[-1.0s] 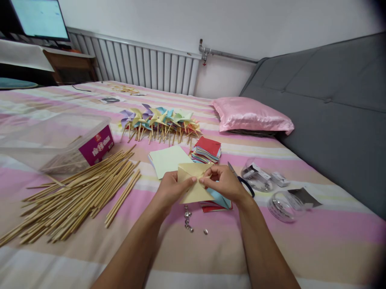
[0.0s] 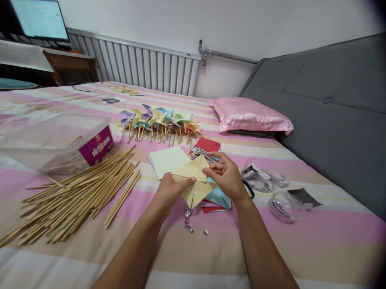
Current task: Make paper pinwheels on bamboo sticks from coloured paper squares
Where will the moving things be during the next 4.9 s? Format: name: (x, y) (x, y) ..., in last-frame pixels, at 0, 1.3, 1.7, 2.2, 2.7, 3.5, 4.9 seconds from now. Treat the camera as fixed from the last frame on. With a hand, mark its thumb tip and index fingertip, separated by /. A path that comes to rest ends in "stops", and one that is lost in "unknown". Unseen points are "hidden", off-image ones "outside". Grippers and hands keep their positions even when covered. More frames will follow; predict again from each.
yellow paper pinwheel: (195, 180) (183, 169) (183, 167) (185, 165) (187, 165) (187, 166) (195, 183)
left hand: (200, 178)/(197, 170) (186, 168)/(184, 163) (188, 168)/(184, 166) (190, 167)/(186, 166) (192, 169)/(187, 165) (192, 169)/(189, 166) (199, 178)/(198, 180)
right hand: (204, 169)/(206, 156) (193, 182)/(191, 181) (193, 175)/(193, 177) (191, 172)/(196, 175) (193, 168)/(198, 174) (192, 168)/(200, 172) (199, 181)/(198, 163)

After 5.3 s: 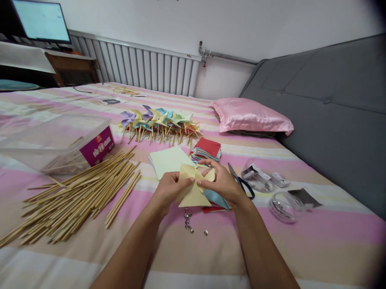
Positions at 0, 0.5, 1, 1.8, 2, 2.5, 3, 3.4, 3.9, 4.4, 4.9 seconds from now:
yellow paper pinwheel: (195, 184) (196, 184) (195, 182) (191, 178) (183, 174) (180, 170) (180, 167) (181, 167) stops
left hand: (198, 178)/(198, 181) (199, 179)/(199, 180) (198, 180)/(198, 177) (194, 176)/(192, 175) (185, 171)/(183, 171) (181, 167)/(179, 165) (183, 167)/(180, 167) (185, 167)/(183, 166) (187, 167)/(185, 166) stops
right hand: (198, 182)/(198, 163) (198, 181)/(199, 161) (198, 176)/(202, 156) (207, 162)/(209, 154) (208, 162)/(211, 155) (188, 187)/(182, 174) (188, 174)/(189, 175) (190, 170)/(192, 174) stops

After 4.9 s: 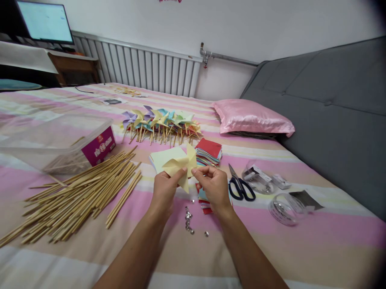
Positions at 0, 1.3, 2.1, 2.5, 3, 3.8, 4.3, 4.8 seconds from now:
yellow paper pinwheel: (185, 167) (198, 179) (185, 172) (179, 168) (181, 166) (186, 166) (186, 166) (176, 163)
left hand: (189, 168)/(186, 168) (197, 173)/(196, 179) (187, 171)/(185, 173) (180, 167)/(179, 168) (185, 168)/(183, 171) (189, 169)/(188, 174) (190, 170)/(188, 176) (178, 166)/(176, 170)
right hand: (194, 169)/(194, 173) (200, 177)/(200, 178) (202, 169)/(203, 160) (189, 187)/(182, 180) (189, 173)/(190, 176) (192, 171)/(193, 175) (191, 171)/(192, 175) (195, 198)/(192, 196)

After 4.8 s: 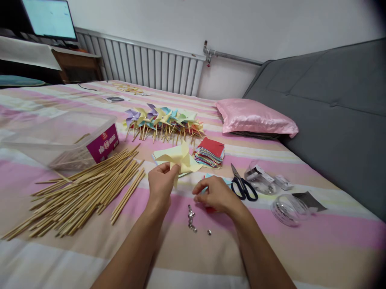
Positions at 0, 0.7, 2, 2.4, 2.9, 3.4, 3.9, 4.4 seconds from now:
yellow paper pinwheel: (180, 161) (182, 162) (194, 168) (194, 168) (195, 168) (197, 167) (201, 168) (201, 169)
left hand: (182, 165)/(180, 168) (185, 166)/(182, 170) (199, 170)/(197, 175) (200, 172)/(197, 177) (202, 173)/(199, 175) (202, 173)/(196, 178) (205, 174)/(200, 177) (205, 173)/(200, 177)
right hand: (198, 197)/(195, 195) (201, 200)/(192, 201) (200, 173)/(199, 172) (199, 174)/(200, 173) (199, 173)/(200, 175) (201, 173)/(206, 169) (201, 175)/(197, 167) (201, 173)/(198, 168)

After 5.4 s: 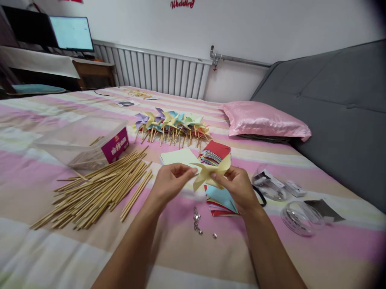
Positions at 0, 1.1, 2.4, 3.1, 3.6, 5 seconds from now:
yellow paper pinwheel: (211, 172) (209, 174) (212, 186) (202, 183) stops
left hand: (195, 170)/(193, 175) (133, 174)/(133, 176) (194, 174)/(198, 174) (190, 178)/(190, 179) (191, 181)/(192, 181) (191, 179)/(193, 182)
right hand: (210, 174)/(208, 169) (207, 177)/(207, 172) (210, 187)/(209, 186) (211, 181)/(208, 179) stops

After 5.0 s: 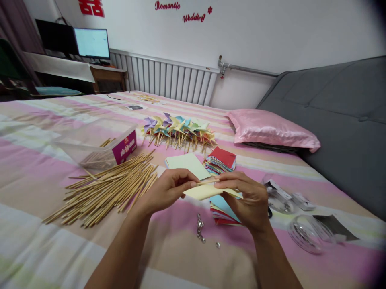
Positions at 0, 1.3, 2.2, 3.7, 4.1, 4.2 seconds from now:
yellow paper pinwheel: (209, 189) (211, 191) (224, 174) (224, 162) (229, 170) (229, 170)
silver thumbtack: hidden hidden hidden (224, 162) (229, 170) (229, 171)
bamboo stick: (198, 184) (199, 184) (200, 181) (206, 177) (209, 179) (209, 180)
left hand: (198, 184)/(199, 188) (198, 186)/(199, 189) (199, 183)/(200, 187) (203, 180)/(204, 187) (206, 184)/(206, 192) (207, 185)/(207, 193)
right hand: (218, 188)/(216, 187) (219, 189)/(217, 188) (223, 177)/(229, 167) (243, 163)/(239, 165) (239, 165)/(238, 162) (240, 165)/(237, 162)

